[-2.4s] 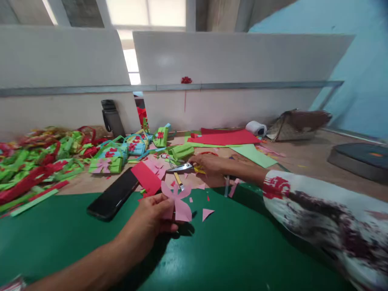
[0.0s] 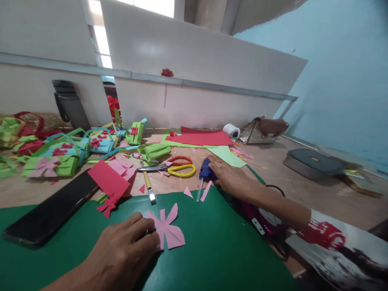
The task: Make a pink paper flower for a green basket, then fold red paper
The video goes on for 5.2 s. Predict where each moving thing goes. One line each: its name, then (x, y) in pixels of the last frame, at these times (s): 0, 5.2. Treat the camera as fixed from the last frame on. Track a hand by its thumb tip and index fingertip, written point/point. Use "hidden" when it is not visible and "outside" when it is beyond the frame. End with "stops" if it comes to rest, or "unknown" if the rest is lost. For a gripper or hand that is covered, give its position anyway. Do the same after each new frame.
pink paper flower cutout: (164, 226) (155, 222)
left hand: (154, 239)/(162, 244) (154, 266)/(157, 247)

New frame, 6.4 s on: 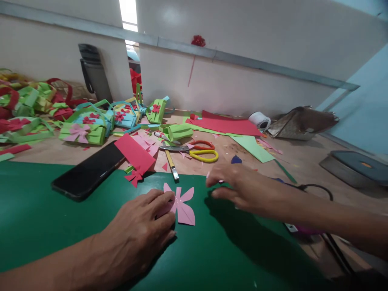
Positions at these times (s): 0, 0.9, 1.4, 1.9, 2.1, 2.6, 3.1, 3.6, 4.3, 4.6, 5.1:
right hand: (216, 191)/(210, 189) (190, 191)/(183, 197) (193, 198)/(187, 205) (193, 199)/(192, 199) (189, 201)/(193, 202) (186, 209)/(191, 203) (193, 202)/(191, 207) (194, 200)/(191, 207) (189, 199)/(188, 204) stops

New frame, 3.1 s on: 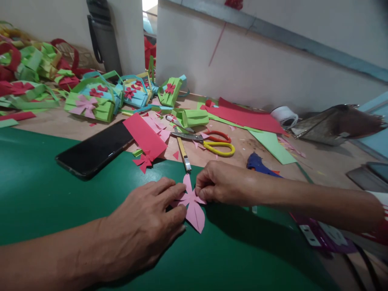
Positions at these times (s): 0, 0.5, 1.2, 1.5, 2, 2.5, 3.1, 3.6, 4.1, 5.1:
right hand: (206, 198)/(204, 203) (208, 196)/(203, 203) (202, 194)/(199, 199) (202, 196)/(200, 199) (203, 194)/(201, 199) (200, 192)/(198, 193) (199, 190)/(194, 189) (200, 194)/(194, 186) (221, 226)/(211, 216) (204, 215)/(199, 226)

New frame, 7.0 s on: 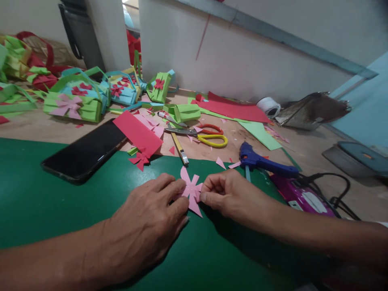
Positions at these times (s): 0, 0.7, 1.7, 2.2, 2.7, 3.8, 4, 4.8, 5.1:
pink paper flower cutout: (193, 190) (192, 190) (190, 188) (190, 188) (189, 190) (189, 192) (193, 202) (195, 196) (195, 196)
left hand: (189, 212)/(188, 213) (188, 211)/(189, 209) (188, 214)/(187, 212) (188, 213)/(187, 210) (188, 215)/(186, 212) (189, 224)/(190, 228) (188, 224)/(190, 229) (190, 215)/(184, 216) (189, 213)/(184, 215)
right hand: (201, 200)/(208, 205) (203, 197)/(204, 202) (201, 190)/(203, 200) (199, 188)/(201, 194) (197, 190)/(194, 187) unknown

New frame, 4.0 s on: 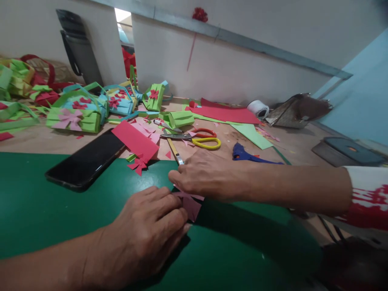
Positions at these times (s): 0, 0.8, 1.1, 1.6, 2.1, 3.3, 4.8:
pink paper flower cutout: (189, 200) (190, 195) (190, 195) (191, 194) (188, 192) (188, 192) (185, 192)
left hand: (185, 220)/(187, 225) (186, 212)/(181, 214) (186, 211)/(181, 213) (185, 212)/(180, 216) stops
right hand: (186, 182)/(182, 187) (200, 171)/(209, 174) (211, 201)/(210, 203) (207, 201)/(203, 208) (217, 208)/(202, 203) (197, 200)/(199, 199) (195, 191)/(205, 200)

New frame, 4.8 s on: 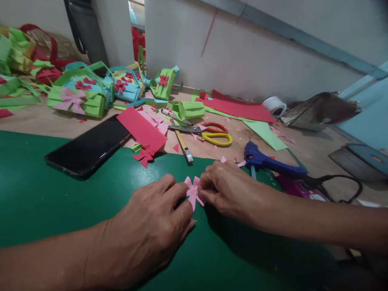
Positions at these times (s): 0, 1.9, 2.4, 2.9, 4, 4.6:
pink paper flower cutout: (193, 191) (198, 194) (193, 198) (198, 208) (196, 198) (194, 196)
left hand: (195, 217)/(190, 219) (194, 217)/(186, 216) (193, 217)/(184, 220) (183, 211)/(183, 212) (185, 213)/(183, 213) (184, 213)/(182, 215)

